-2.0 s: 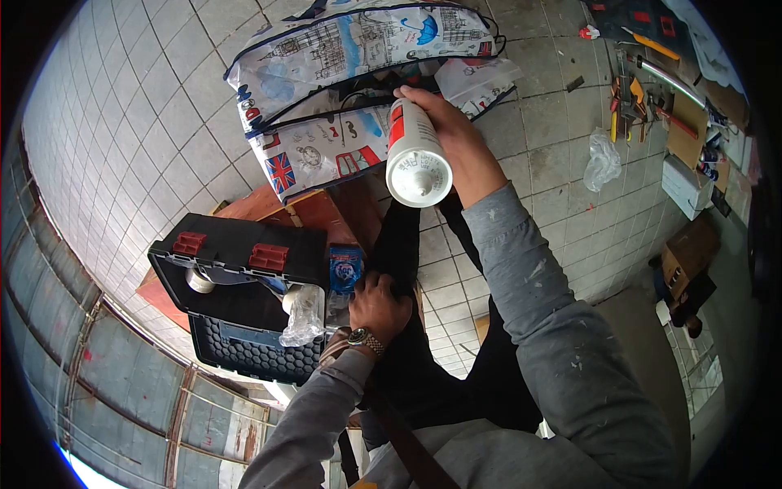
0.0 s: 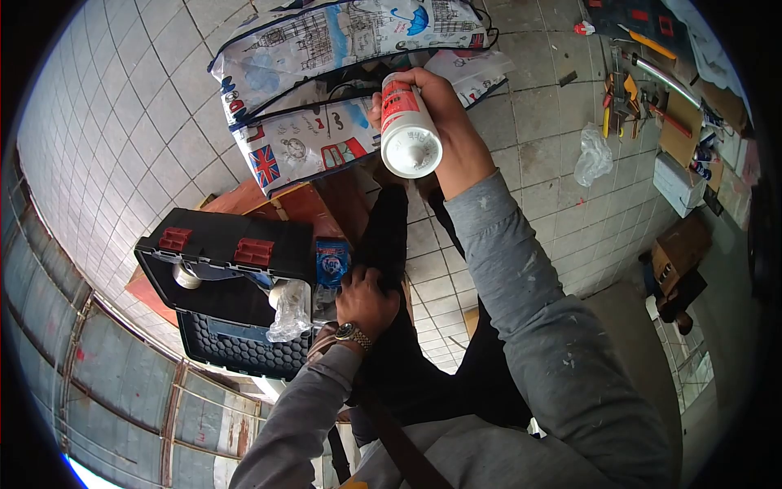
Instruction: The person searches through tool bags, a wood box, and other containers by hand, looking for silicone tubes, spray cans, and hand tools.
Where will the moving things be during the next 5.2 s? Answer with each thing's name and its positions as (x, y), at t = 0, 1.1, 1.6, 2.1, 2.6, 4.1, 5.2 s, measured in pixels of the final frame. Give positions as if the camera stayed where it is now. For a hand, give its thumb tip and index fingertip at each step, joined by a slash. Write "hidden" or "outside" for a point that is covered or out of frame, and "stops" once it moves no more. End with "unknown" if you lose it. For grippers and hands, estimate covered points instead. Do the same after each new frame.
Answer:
white silicone tube with red label: (407, 126) (391, 211) (424, 162) (373, 363) hidden outside (403, 206)
left hand: (387, 292)/(378, 278) (388, 293)/(377, 277) (388, 294)/(378, 279) (411, 419)/(364, 347) unknown
right hand: (396, 74)/(389, 85) (358, 215)/(370, 174) (411, 142)/(427, 122) (522, 278)/(407, 314) unknown

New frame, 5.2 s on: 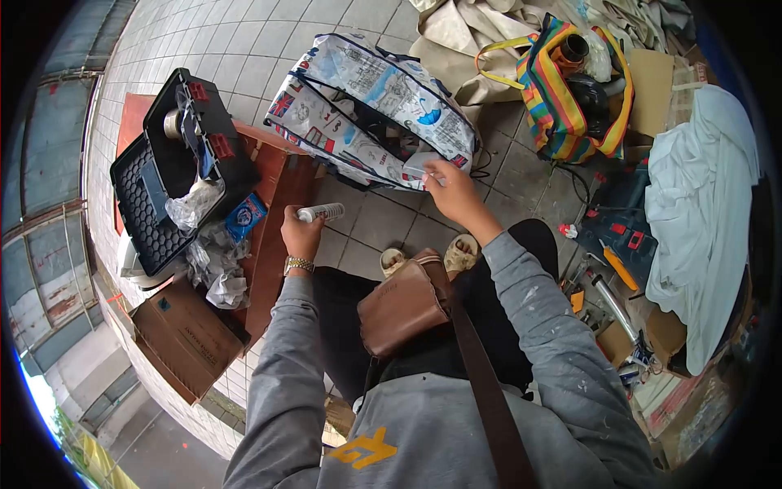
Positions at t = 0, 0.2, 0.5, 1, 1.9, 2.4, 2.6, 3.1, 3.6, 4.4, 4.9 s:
white silicone tube with red label: (320, 213) (324, 191) stops
orange cardboard box: hidden hidden hidden hidden (360, 166) (360, 166) (360, 166) (360, 166) (358, 166) (356, 167) (375, 122)
translucent white plastic bag: hidden hidden hidden hidden hidden (424, 128) (424, 128) (411, 138) (388, 103) stops
left hand: (321, 214)/(303, 207) (330, 194)/(317, 188) (329, 187)/(318, 175) (289, 171)/(284, 152) (296, 159)/(277, 138) (299, 160)/(281, 139) (300, 162)/(282, 141) (296, 164)/(280, 142) (289, 164)/(270, 145) (298, 159)/(282, 141) (297, 161)/(282, 140)
right hand: (424, 177)/(427, 166) (399, 136)/(405, 126) (413, 117)/(416, 103) (410, 115)/(406, 105) (325, 111)/(328, 92) (325, 148)/(327, 150) (330, 153)/(331, 154) (406, 134)/(408, 118) (303, 165)/(300, 155) (367, 184)/(368, 154) (393, 117)/(417, 99)

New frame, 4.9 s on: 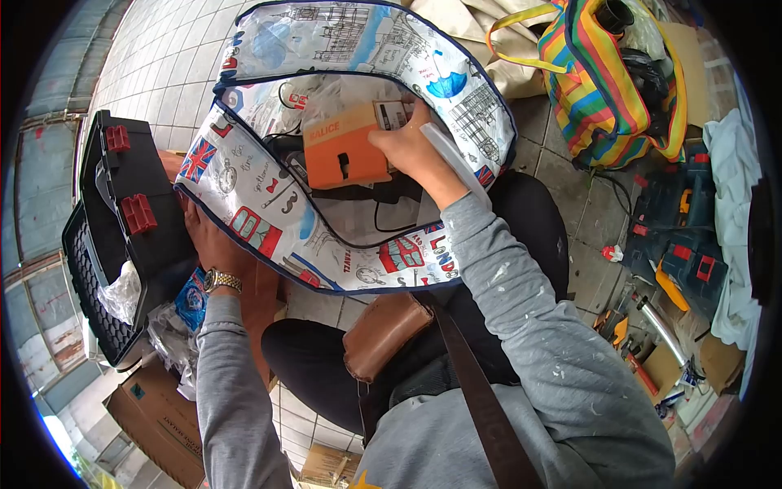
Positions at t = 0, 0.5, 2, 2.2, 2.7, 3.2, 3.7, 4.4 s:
rainbow-striped bag: (613, 83) (613, 83) (613, 83) (613, 83) (613, 83) (613, 83) (613, 83) (633, 81)
orange cardboard box: (354, 144) (279, 117) stops
clear plastic bag with red print: (455, 159) (449, 172) (393, 174) stops
left hand: (245, 218)/(220, 191) (243, 215)/(216, 188) (227, 217)/(216, 205) (227, 214)/(217, 204) (226, 208)/(212, 191) (227, 204)/(212, 188) (241, 212)/(224, 200) (230, 215)/(211, 193)
right hand: (376, 133)/(411, 100) (396, 197)/(409, 166) (647, 278)/(657, 283) (613, 345)/(612, 343) (605, 358)/(601, 359) (603, 375)/(607, 386) (609, 466)/(592, 481) (642, 142)/(657, 126)

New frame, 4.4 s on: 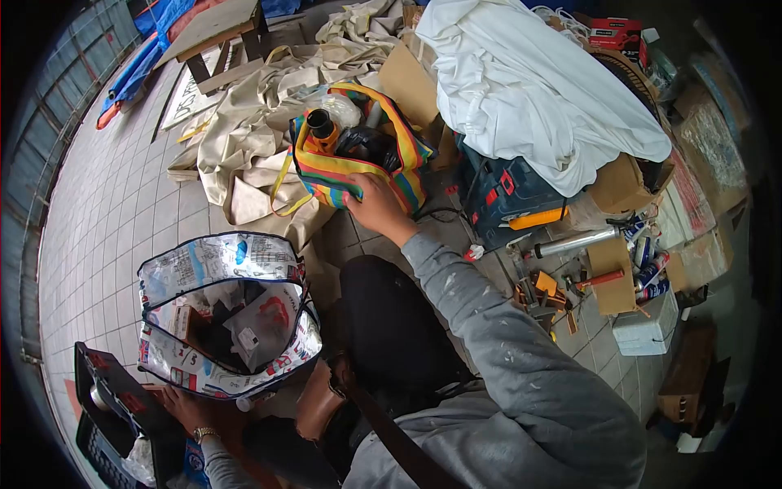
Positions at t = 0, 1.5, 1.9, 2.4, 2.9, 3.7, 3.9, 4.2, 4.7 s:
rainbow-striped bag: (360, 149) (354, 195) (354, 195) (354, 195) (354, 195) (354, 195) (354, 195) (354, 195) (354, 201)
yellow and black power tool with plastic wrap: (325, 126) (321, 185) (361, 200) (378, 212) (312, 176) (295, 172) stops
grey hose with black plastic bag: (368, 145) (368, 145) (368, 145) (368, 145) (368, 145) (393, 207) (334, 183) (299, 190) (336, 183)
right hand: (349, 196)/(352, 176) (318, 192)/(324, 162) (371, 223)/(382, 196) (410, 255)/(420, 226) (300, 187)/(311, 148) (374, 229)/(406, 215) (314, 198)/(334, 182) (290, 215)/(300, 194) (409, 221)/(413, 229)

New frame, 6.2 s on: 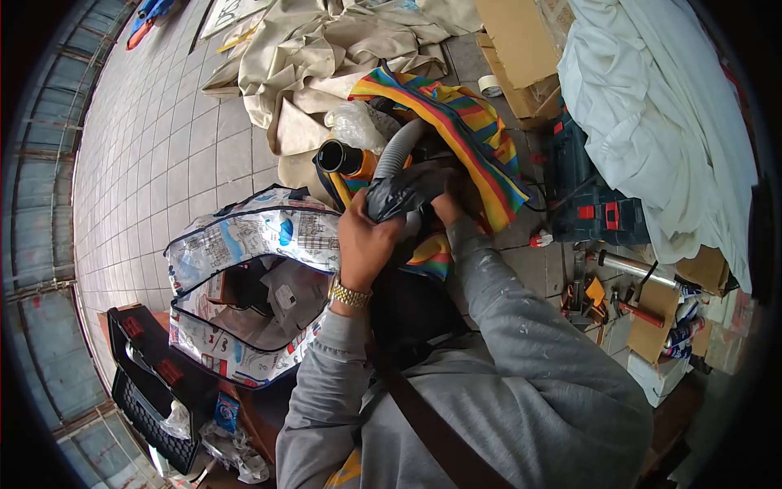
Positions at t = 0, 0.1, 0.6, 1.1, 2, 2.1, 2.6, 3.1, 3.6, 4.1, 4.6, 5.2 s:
rainbow-striped bag: (440, 165) (440, 165) (440, 165) (440, 165) (429, 178) (423, 172) (412, 209) (426, 161) (426, 152) (438, 179) (429, 181) (425, 180)
yellow and black power tool with plastic wrap: (354, 153) (354, 153) (354, 153) (354, 153) (370, 159) (365, 157) (413, 147) (208, 135) (275, 179) (287, 155) stops
grey hose with black plastic bag: (397, 186) (355, 177) (184, 200) (271, 199) (237, 155) stops
yellow fabric bag: hidden hidden (441, 208) (440, 197) (456, 194) (456, 194) (456, 194) (456, 194) (456, 194) (438, 216) (443, 217) (428, 227)
left hand: (402, 214)/(383, 195) (342, 214)/(337, 207) (86, 248)/(95, 237) (221, 179)/(224, 179) (402, 262)/(390, 255) (403, 264)/(391, 258) (407, 267)/(396, 260) (409, 268)/(401, 261) (396, 269)/(391, 260) (410, 277)/(407, 268) (409, 288)/(413, 273) (415, 284)/(417, 277)
right hand: (415, 175)/(423, 160) (389, 178)/(396, 160) (283, 210)/(273, 195) (453, 209)/(457, 179) (397, 181)/(405, 181) (388, 179)/(397, 174) (438, 171)/(433, 157) (241, 136)/(240, 132) (289, 171)/(297, 164) (472, 174)/(478, 166) (456, 171)/(469, 170) (449, 181)/(447, 170)

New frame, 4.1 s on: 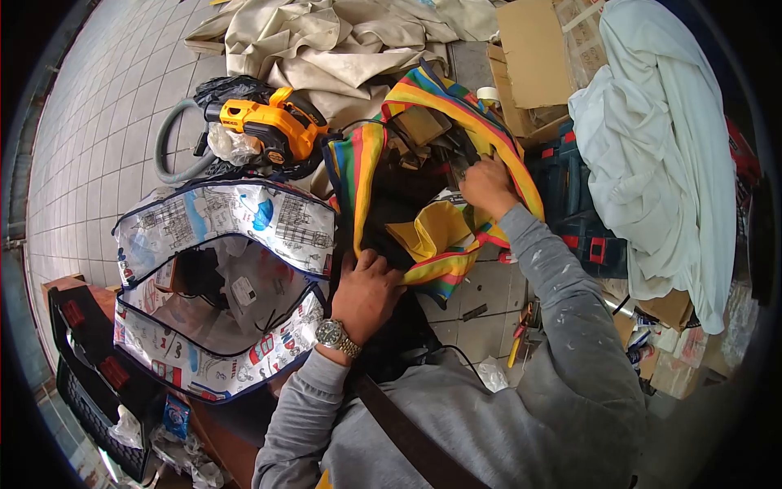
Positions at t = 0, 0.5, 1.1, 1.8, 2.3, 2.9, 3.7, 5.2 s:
rainbow-striped bag: (430, 183) (430, 187) (426, 184) (431, 187) (428, 183) (428, 192) (429, 190) (449, 204)
yellow fabric bag: (440, 227) (434, 226) (427, 237) (465, 237) stops
left hand: (402, 289)/(399, 278) (399, 300)/(404, 284) (406, 298)/(408, 290) (412, 302)/(416, 283) (411, 257)/(423, 233) (409, 258)/(424, 238) (409, 255)/(421, 237) (209, 475)/(220, 452)
right hand: (466, 185)/(473, 177) (441, 177)/(453, 178) (433, 186)/(432, 174) (439, 247)/(440, 219) (444, 215)/(431, 202) (445, 217)/(444, 212) (450, 203)/(462, 188) (422, 224)/(415, 218)

